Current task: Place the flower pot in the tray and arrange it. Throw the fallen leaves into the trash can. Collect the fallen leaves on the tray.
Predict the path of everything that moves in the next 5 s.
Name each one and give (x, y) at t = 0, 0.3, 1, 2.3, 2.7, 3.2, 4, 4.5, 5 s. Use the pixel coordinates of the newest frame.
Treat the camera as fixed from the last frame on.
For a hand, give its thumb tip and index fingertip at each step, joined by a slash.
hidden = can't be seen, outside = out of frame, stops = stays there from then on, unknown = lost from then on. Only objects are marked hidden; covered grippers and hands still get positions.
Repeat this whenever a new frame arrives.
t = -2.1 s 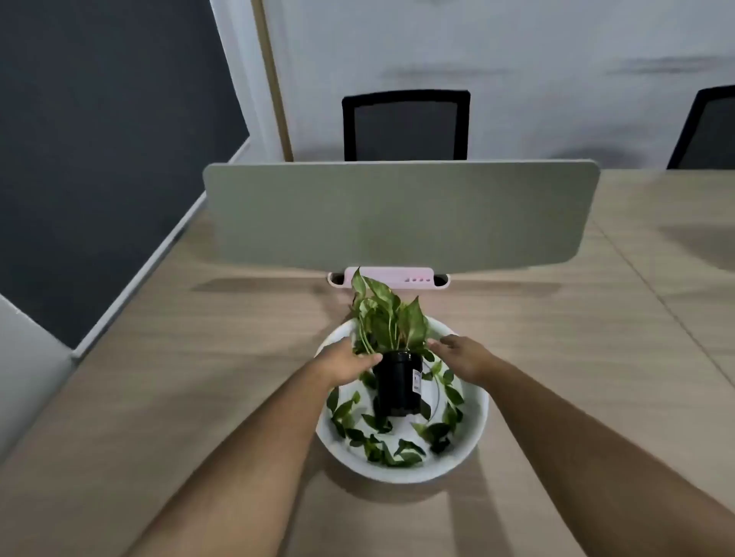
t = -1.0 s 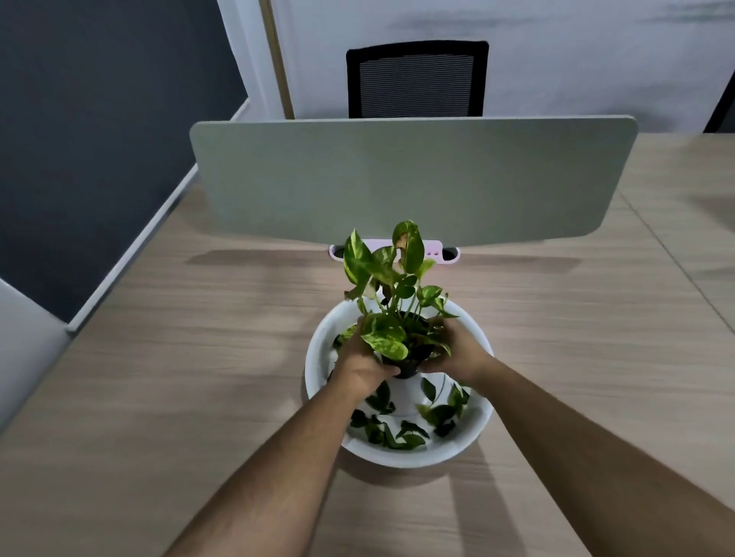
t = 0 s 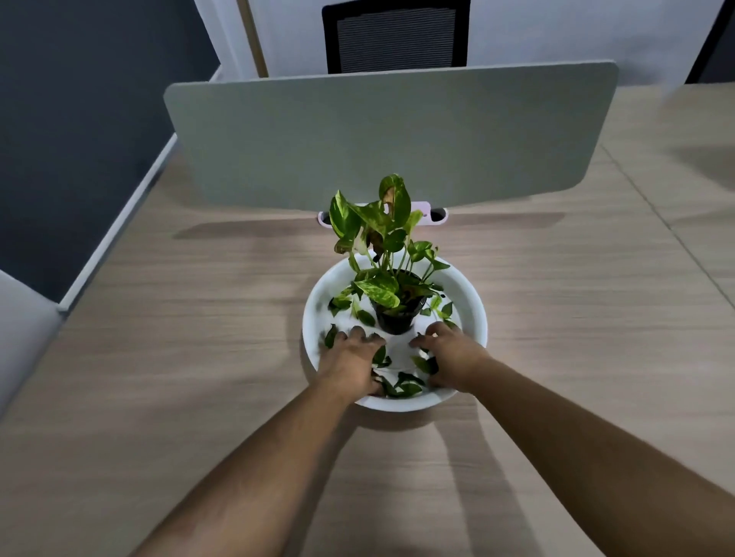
bunch of fallen green leaves: (378, 365) (382, 367) (246, 390) outside hidden hidden hidden hidden hidden
bunch of fallen green leaves: (426, 363) (423, 360) (303, 378) hidden hidden hidden hidden hidden hidden
bunch of fallen green leaves: (440, 309) (440, 309) (440, 309) (440, 309) (440, 309) (440, 309) (440, 309) (444, 309) (443, 364)
left hand: (378, 386)/(382, 338) (368, 374)/(379, 364) (252, 408)/(256, 400) outside outside (132, 499)/(133, 454) (412, 394)/(423, 347) (402, 382)/(409, 374) (395, 388)/(396, 337)
right hand: (427, 380)/(411, 344) (441, 359)/(424, 361) (309, 378)/(301, 384) outside outside (240, 457)/(231, 441) (465, 343)/(448, 322) (449, 332)/(434, 317) (448, 332)/(431, 320)

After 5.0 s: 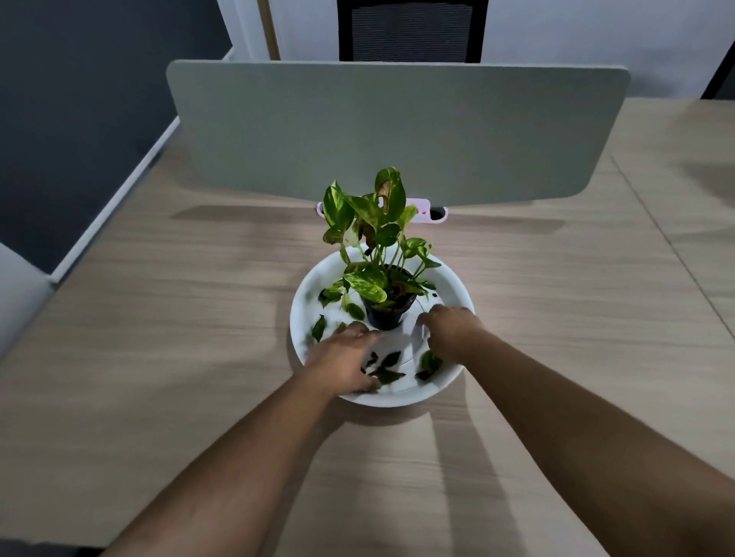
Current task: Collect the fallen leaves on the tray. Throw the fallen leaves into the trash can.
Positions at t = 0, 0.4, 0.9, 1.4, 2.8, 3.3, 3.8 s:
bunch of fallen green leaves: (384, 370) (383, 370) (371, 361) (369, 371) outside outside outside
bunch of fallen green leaves: (428, 363) (408, 377) (407, 382) (409, 373) outside outside hidden
left hand: (377, 384)/(383, 333) (377, 370)/(388, 363) (369, 385)/(369, 342) (358, 373)/(365, 368) outside outside outside
right hand: (436, 332)/(420, 319) (417, 358)/(413, 350) (397, 383)/(417, 329) (415, 365)/(408, 363) outside outside outside

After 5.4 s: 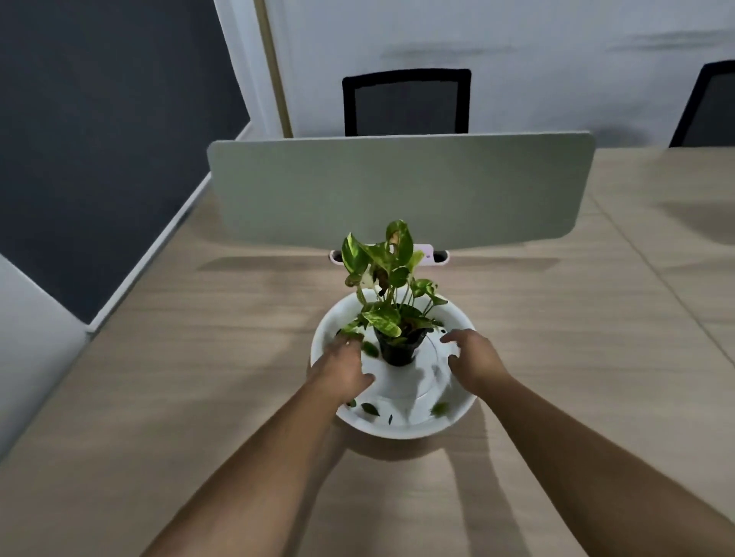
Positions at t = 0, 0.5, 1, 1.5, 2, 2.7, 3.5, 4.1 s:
bunch of fallen green leaves: (358, 338) (360, 342) (361, 346) (363, 355) (352, 389) outside outside outside
small bunch of green leaves: hidden hidden hidden (441, 339) (400, 378) outside outside hidden
right hand: (457, 357)/(441, 338) (425, 318)/(422, 313) (427, 337)/(419, 329) (449, 342)/(436, 340) (415, 380)/(401, 380) outside outside outside

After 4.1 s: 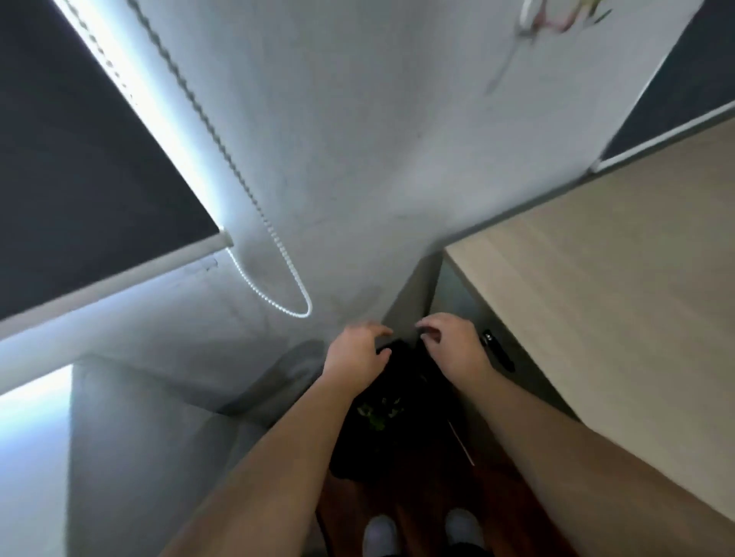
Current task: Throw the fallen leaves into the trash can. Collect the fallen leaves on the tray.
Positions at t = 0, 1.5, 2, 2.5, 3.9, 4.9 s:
left hand: (390, 349)/(392, 331) outside outside outside outside outside
right hand: (426, 335)/(418, 328) outside outside outside outside outside

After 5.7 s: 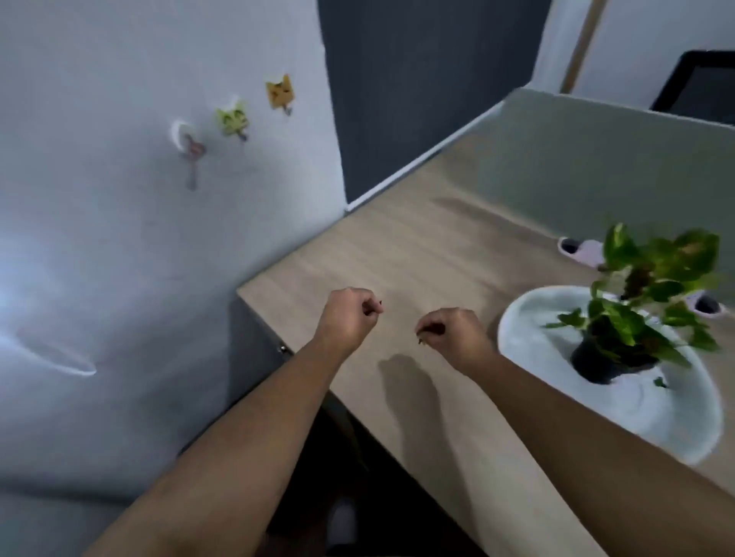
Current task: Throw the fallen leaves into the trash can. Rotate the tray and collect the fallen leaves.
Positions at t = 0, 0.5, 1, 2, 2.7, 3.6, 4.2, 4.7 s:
round white tray: (609, 373) (609, 373) (609, 373) (609, 373) (609, 373) (580, 350) (588, 355) (576, 353)
small green leaf pieces: (378, 306) (145, 425) (207, 448) hidden hidden hidden hidden hidden
small bunch of dark green leaves: (423, 336) (206, 388) (238, 425) hidden hidden hidden hidden hidden
left hand: (372, 315)/(378, 313) (139, 435)/(148, 429) (208, 455)/(211, 444) (222, 316)/(233, 308) (510, 355)/(506, 325) (505, 340)/(509, 329) (522, 337)/(497, 318) (502, 314)/(508, 296)
right hand: (426, 337)/(418, 337) (200, 391)/(195, 393) (237, 424)/(228, 427) (256, 313)/(254, 314) (664, 430)/(681, 430) (672, 404)/(691, 401) (648, 406)/(672, 408) (629, 412)/(663, 422)

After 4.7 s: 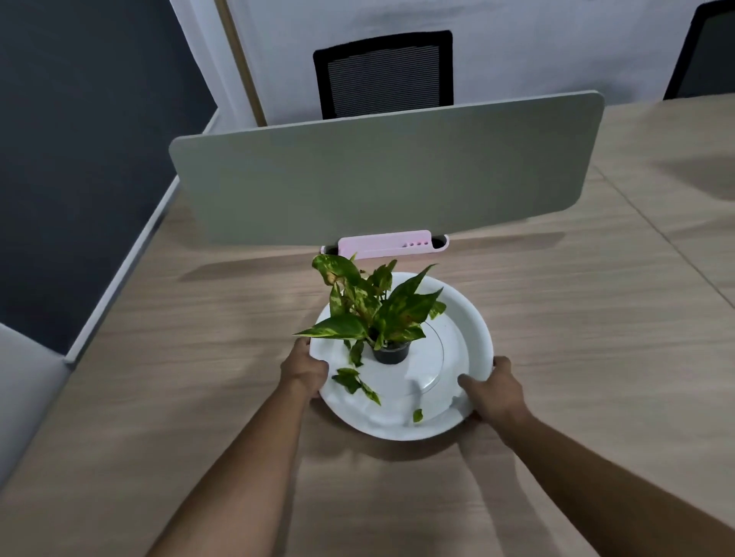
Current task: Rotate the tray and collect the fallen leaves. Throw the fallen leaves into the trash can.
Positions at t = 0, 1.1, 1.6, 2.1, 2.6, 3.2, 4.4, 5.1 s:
green leaf sprig: (353, 382) (377, 395) (367, 383) (363, 377) (342, 372) (344, 385) outside outside
small bunch of green leaf scraps: (418, 415) (431, 388) (387, 399) (390, 393) (387, 413) (373, 389) outside outside
left hand: (325, 363)/(322, 337) (361, 384)/(362, 381) (359, 382)/(363, 385) (354, 376)/(362, 372) (337, 377)/(345, 368) (339, 388)/(348, 380) outside outside
right hand: (461, 379)/(483, 364) (447, 386)/(436, 388) (390, 406)/(389, 407) (399, 394)/(390, 393) (385, 407)/(385, 408) (380, 384)/(374, 387) outside outside

